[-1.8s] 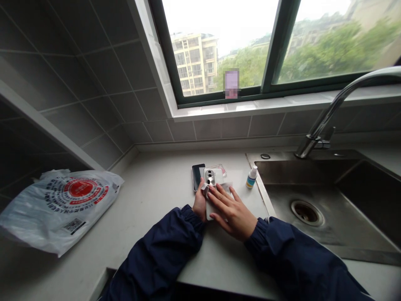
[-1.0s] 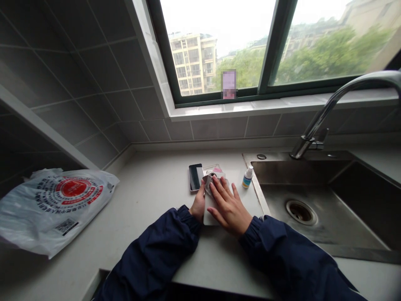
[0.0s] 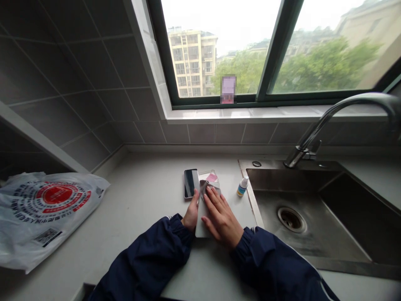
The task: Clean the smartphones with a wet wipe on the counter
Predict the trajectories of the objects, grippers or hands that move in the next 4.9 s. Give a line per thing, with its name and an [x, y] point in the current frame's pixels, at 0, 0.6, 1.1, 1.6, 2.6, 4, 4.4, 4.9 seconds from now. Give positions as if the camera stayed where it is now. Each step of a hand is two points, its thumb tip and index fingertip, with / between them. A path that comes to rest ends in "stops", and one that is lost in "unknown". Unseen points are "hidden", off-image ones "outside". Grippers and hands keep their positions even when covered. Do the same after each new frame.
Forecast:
white-backed smartphone: [205, 212] [206, 212] [207, 210] [205, 211] [207, 210] [199, 199] stops
white wet wipe: [207, 190] [207, 190] [207, 189] [204, 185] [197, 191] [199, 201] [197, 195] [198, 189]
left hand: [198, 189]/[217, 188] [199, 190]/[219, 187] [203, 191]/[220, 192] [202, 192]/[214, 189] [200, 191]/[212, 186] [184, 185]/[209, 186] stops
right hand: [206, 217]/[204, 195] [211, 213]/[208, 194] [212, 212]/[207, 193] [205, 206]/[201, 188] [204, 208]/[199, 194] [198, 218]/[191, 210] [200, 215]/[195, 197] [201, 212]/[197, 196]

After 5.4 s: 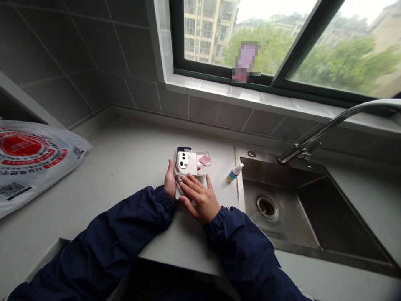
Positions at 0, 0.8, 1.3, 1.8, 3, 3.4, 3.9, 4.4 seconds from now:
white-backed smartphone: [186, 176] [186, 176] [189, 178] [191, 182] [193, 188] [190, 184] stops
white wet wipe: [187, 180] [187, 181] [188, 172] [193, 166] [202, 161] [194, 178] [192, 181] [194, 182]
left hand: [171, 161]/[197, 165] [173, 160]/[198, 165] [177, 161]/[201, 164] [181, 162]/[203, 162] [185, 166]/[203, 165] [180, 163]/[200, 168] [180, 163]/[203, 169] [180, 163]/[205, 173]
right hand: [183, 197]/[179, 185] [183, 199]/[179, 189] [186, 194]/[183, 178] [190, 189]/[190, 172] [193, 186]/[197, 167] [189, 194]/[183, 184] [189, 198]/[182, 189] [189, 198]/[182, 192]

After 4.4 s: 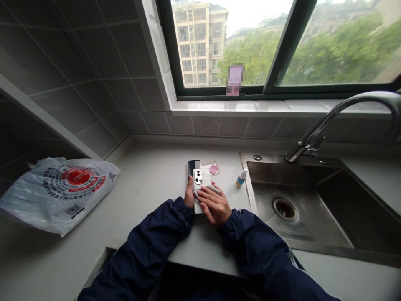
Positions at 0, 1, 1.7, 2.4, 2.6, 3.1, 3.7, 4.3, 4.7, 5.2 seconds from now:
white-backed smartphone: [202, 191] [204, 190] [203, 190] [203, 190] [204, 191] [205, 194] [205, 199] [207, 192] [207, 197] [206, 194]
white wet wipe: [206, 190] [203, 178] [202, 183] [202, 194] [203, 188] [206, 184] [209, 176] [209, 191] [207, 177] [210, 185]
left hand: [191, 175]/[214, 181] [196, 174]/[212, 174] [194, 174]/[210, 173] [191, 174]/[212, 180] [193, 176]/[212, 180] [195, 176]/[213, 178] [199, 178]/[214, 176] [197, 174]/[219, 182] [199, 176]/[216, 176] [197, 176]/[214, 178]
right hand: [203, 205]/[196, 199] [206, 195]/[203, 181] [204, 199]/[200, 185] [201, 208]/[195, 198] [200, 209]/[195, 192] [202, 204]/[199, 187] [207, 195]/[206, 177] [202, 212]/[197, 194] [209, 195]/[205, 180] [208, 204]/[203, 189]

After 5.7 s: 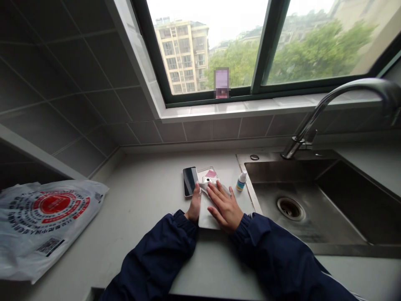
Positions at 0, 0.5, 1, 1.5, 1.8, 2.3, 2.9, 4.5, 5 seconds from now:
white-backed smartphone: [209, 204] [208, 202] [210, 209] [210, 209] [210, 211] [210, 210] [210, 208] [212, 210] [213, 214]
white wet wipe: [210, 188] [210, 196] [211, 189] [214, 190] [212, 190] [213, 189] [213, 190] [214, 193] [214, 183]
right hand: [210, 207]/[206, 188] [208, 217]/[201, 200] [211, 208]/[207, 189] [210, 212]/[204, 193] [211, 208]/[206, 190] [211, 207]/[207, 189] [215, 206]/[205, 192] [207, 223]/[203, 195] [214, 206]/[215, 183]

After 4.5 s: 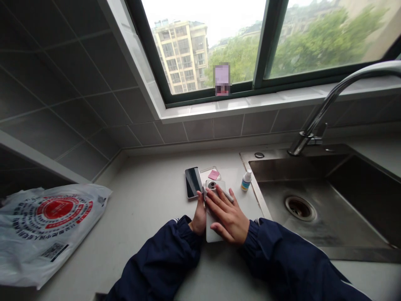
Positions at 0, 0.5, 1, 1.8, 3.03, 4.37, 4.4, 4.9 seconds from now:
white-backed smartphone: [216, 212] [215, 216] [211, 210] [206, 202] [198, 193] [210, 185] [210, 184] [209, 181]
white wet wipe: [217, 194] [217, 183] [212, 185] [209, 195] [206, 206] [223, 209] [222, 208] [217, 204]
right hand: [210, 226]/[206, 196] [218, 207]/[218, 184] [222, 207]/[214, 187] [220, 210]/[208, 195] [213, 215]/[204, 208] [220, 195]/[220, 198] [220, 195]/[220, 198] [216, 191]/[216, 194]

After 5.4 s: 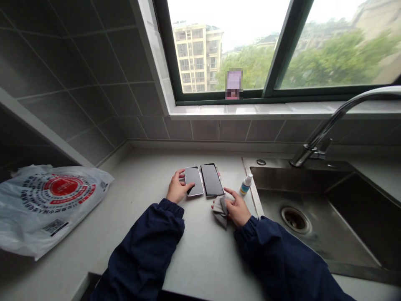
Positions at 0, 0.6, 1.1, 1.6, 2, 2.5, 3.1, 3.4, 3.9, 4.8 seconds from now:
black-screened smartphone with pale rim: [194, 181] [193, 182] [194, 182] [196, 189] [202, 199] [209, 203] [210, 206] [209, 209] [205, 206] [195, 199]
white wet wipe: [218, 206] [221, 210] [227, 199] [221, 202] [228, 188] [217, 193] [217, 185] [218, 183] [208, 183] [201, 196]
left hand: [195, 184]/[185, 171] [192, 181]/[182, 170] [192, 181]/[195, 174] [193, 185]/[207, 180] [200, 186]/[217, 192] [211, 193]/[222, 189] [208, 188]/[223, 187] [210, 188]/[223, 183] [203, 184]/[215, 179] [182, 182]/[209, 180]

